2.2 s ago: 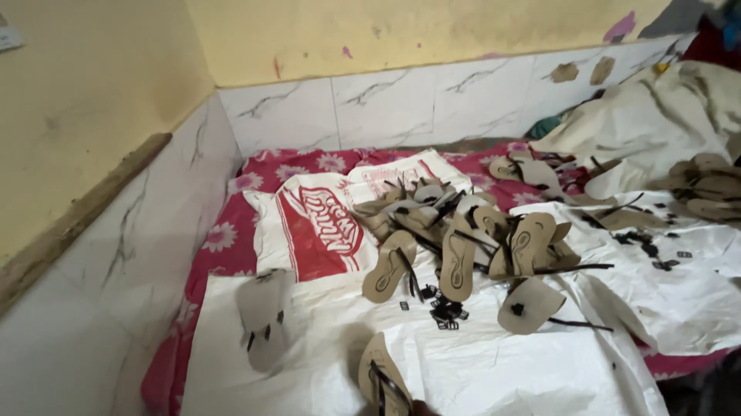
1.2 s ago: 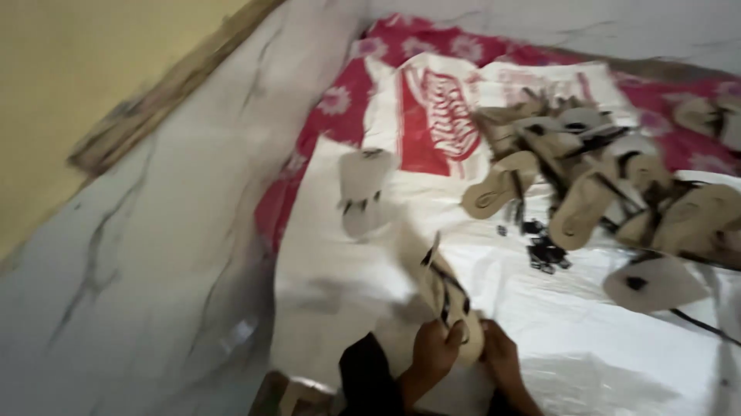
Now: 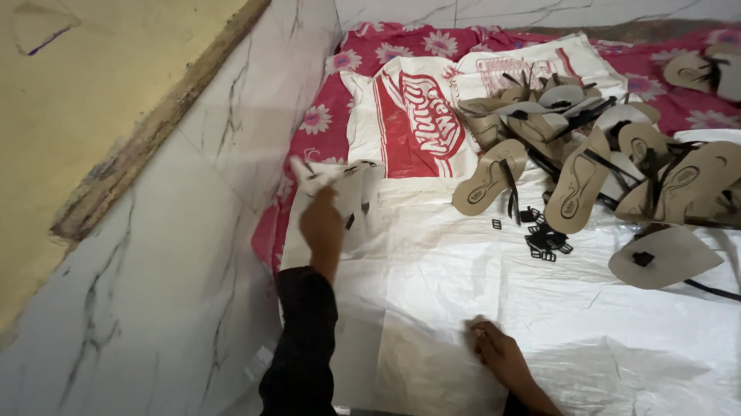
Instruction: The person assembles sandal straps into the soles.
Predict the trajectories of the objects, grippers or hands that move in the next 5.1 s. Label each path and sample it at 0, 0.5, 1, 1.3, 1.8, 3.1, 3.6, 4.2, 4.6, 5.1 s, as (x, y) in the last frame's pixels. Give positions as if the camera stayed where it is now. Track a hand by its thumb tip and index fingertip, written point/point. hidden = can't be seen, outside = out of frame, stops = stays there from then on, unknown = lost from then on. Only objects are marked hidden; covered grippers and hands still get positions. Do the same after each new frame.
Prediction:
tan sandal with black straps and grey underside: (325, 184) (321, 207) (318, 213) (327, 210) (339, 205) (332, 221) stops
tan sandal with black straps and grey underside: (663, 257) (663, 257) (663, 257) (663, 257) (663, 257) (656, 265) (461, 318) (461, 318) (470, 324) (476, 333)
left hand: (328, 204)/(331, 193) (355, 242)/(349, 230) (322, 214)/(310, 222) (320, 223)/(314, 218) (326, 211)/(323, 205) (441, 322)/(414, 295) (480, 322)/(468, 295) (458, 302)/(463, 302) (470, 328)/(473, 309) (480, 348)/(482, 345)
right hand: (478, 333)/(472, 331) (475, 331)/(469, 329) (473, 334)/(467, 332) (475, 338)/(469, 334) (477, 342)/(471, 339) (648, 280)/(652, 292) (500, 319)/(490, 323) (478, 329)/(481, 315) (482, 337)/(485, 324) (512, 320)/(507, 324)

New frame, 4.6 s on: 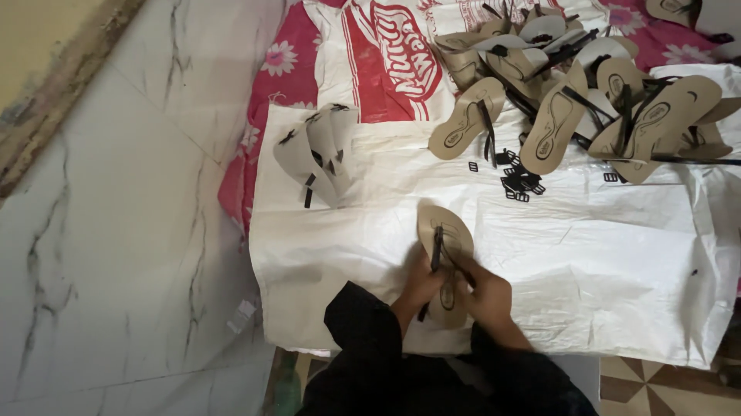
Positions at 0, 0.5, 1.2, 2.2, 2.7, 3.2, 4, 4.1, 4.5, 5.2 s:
tan sandal with black straps and grey underside: (447, 263) (455, 270) (452, 261) (451, 248) (432, 232) (443, 233) (448, 242) (448, 241) (443, 244) (439, 243)
left hand: (447, 267)/(450, 249) (457, 285)/(458, 282) (453, 273)/(446, 281) (453, 259)/(445, 271) (427, 244)/(437, 243) (442, 249)/(445, 254) (455, 264)/(460, 259) (454, 262)/(457, 256) (454, 265)/(459, 262) (454, 268)/(459, 271)
right hand: (458, 275)/(462, 262) (488, 258)/(483, 261) (481, 271)/(483, 266) (465, 266)/(467, 266) (440, 286)/(437, 284) (445, 284)/(444, 283) (457, 264)/(460, 251) (456, 264)/(458, 252) (459, 267)/(459, 254) (458, 277)/(461, 265)

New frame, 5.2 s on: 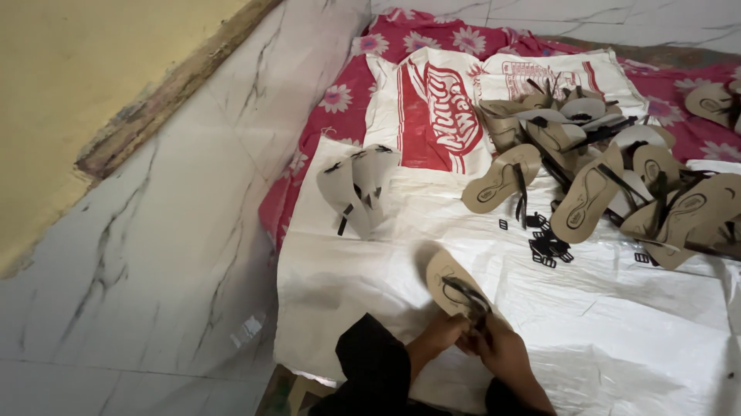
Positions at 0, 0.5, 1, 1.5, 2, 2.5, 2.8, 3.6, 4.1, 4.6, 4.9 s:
tan sandal with black straps and grey underside: (462, 296) (460, 297) (453, 292) (465, 300) (481, 292) (495, 292) (492, 288) (345, 147) (351, 184) (350, 192) (349, 199)
left hand: (472, 325)/(477, 328) (474, 324)/(478, 320) (478, 319)/(480, 313) (471, 323)/(474, 327) (465, 310)/(471, 306) (483, 322)/(489, 324) (482, 327)/(480, 325) (346, 205)/(342, 189) (369, 226)/(360, 205) (368, 221)/(351, 201) (406, 267)/(385, 241)
right hand: (476, 335)/(480, 323) (479, 332)/(480, 320) (484, 325)/(491, 306) (485, 321)/(488, 314) (475, 327)/(473, 321) (490, 323)/(494, 310) (489, 320)/(492, 312) (498, 314)/(484, 306) (493, 317)/(479, 311) (516, 312)/(504, 305) (585, 258)/(600, 249)

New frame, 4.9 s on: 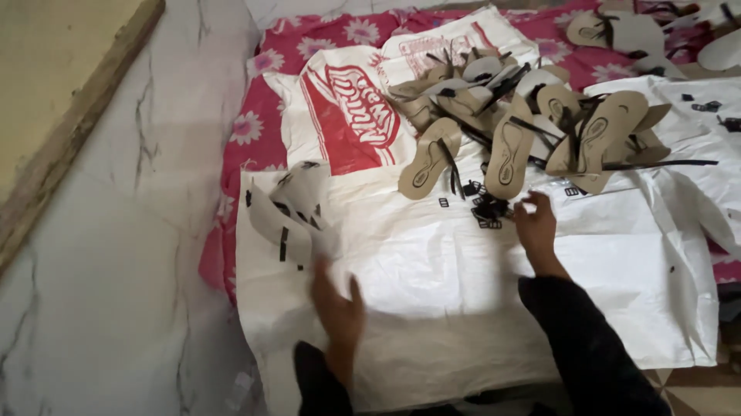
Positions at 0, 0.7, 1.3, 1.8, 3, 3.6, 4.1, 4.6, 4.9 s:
tan sandal with black straps and grey underside: (509, 150) (492, 138) (371, 245) (434, 247) (433, 288) (445, 299) (444, 298) (441, 295) (438, 292)
left hand: (351, 276)/(322, 258) (427, 332)/(427, 314) (406, 248)/(368, 235) (451, 273)/(440, 247) (370, 251)/(379, 249) (418, 274)/(415, 273) (427, 290)/(418, 285) (434, 283)/(420, 280) (444, 298)/(443, 296)
right hand: (516, 208)/(526, 195) (505, 169)/(506, 162) (452, 313)/(447, 313) (457, 272)/(456, 252) (520, 254)/(505, 257) (513, 257)/(505, 251) (487, 266)/(482, 251) (463, 282)/(462, 266) (459, 278)/(456, 276)

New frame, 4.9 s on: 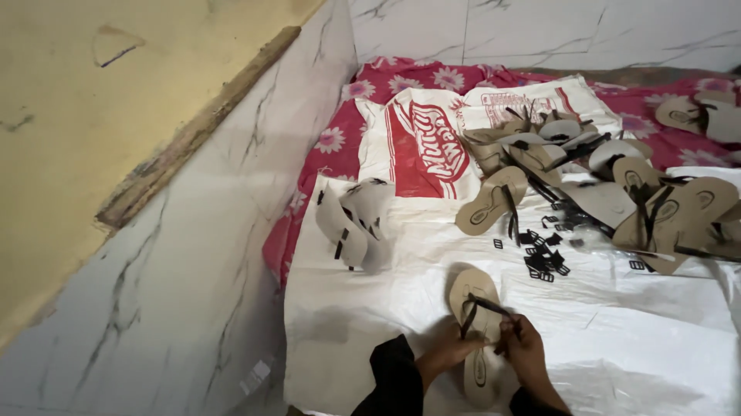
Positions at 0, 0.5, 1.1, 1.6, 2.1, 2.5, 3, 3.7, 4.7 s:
tan sandal with black straps and grey underside: (478, 333) (468, 326) (472, 331) (469, 329) (472, 329) (483, 342) (476, 322) (483, 316) (467, 310)
left hand: (484, 340)/(483, 338) (468, 333)/(467, 335) (479, 344)/(482, 336) (477, 338)/(478, 334) (476, 334)/(475, 335) (482, 340)/(482, 341) (480, 333)/(477, 326) (480, 340)/(482, 348) (478, 337)/(485, 336)
right hand: (503, 324)/(500, 321) (484, 329)/(491, 334) (495, 339)/(490, 336) (489, 349)/(486, 330) (489, 340)/(483, 337) (488, 348)/(489, 339) (468, 365)/(472, 344) (490, 340)/(494, 340) (489, 343)/(497, 328)

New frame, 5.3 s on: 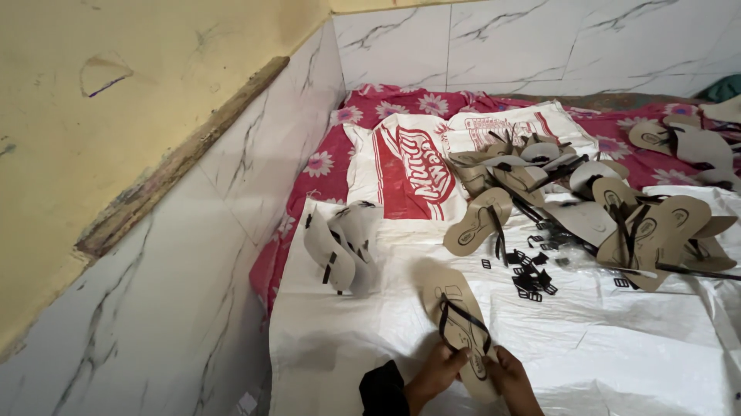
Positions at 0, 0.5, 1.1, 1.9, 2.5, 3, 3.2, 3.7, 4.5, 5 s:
tan sandal with black straps and grey underside: (462, 329) (462, 330) (456, 324) (459, 331) (460, 332) (462, 335) (463, 335) (461, 338) (328, 217) (355, 229)
left hand: (469, 350)/(475, 351) (466, 344)/(472, 347) (461, 342)/(466, 338) (468, 349)/(472, 348) (470, 353)/(471, 347) (467, 357)/(470, 350) (466, 361)/(472, 351) (472, 359)/(473, 351) (325, 237)/(319, 237) (360, 261)/(337, 234)
right hand: (484, 357)/(481, 352) (501, 349)/(483, 345) (484, 363)/(475, 344) (469, 370)/(466, 353) (471, 371)/(476, 352) (477, 369)/(475, 347) (477, 370)/(475, 350) (475, 373)/(470, 353) (473, 377)/(473, 374) (475, 381)/(472, 376)

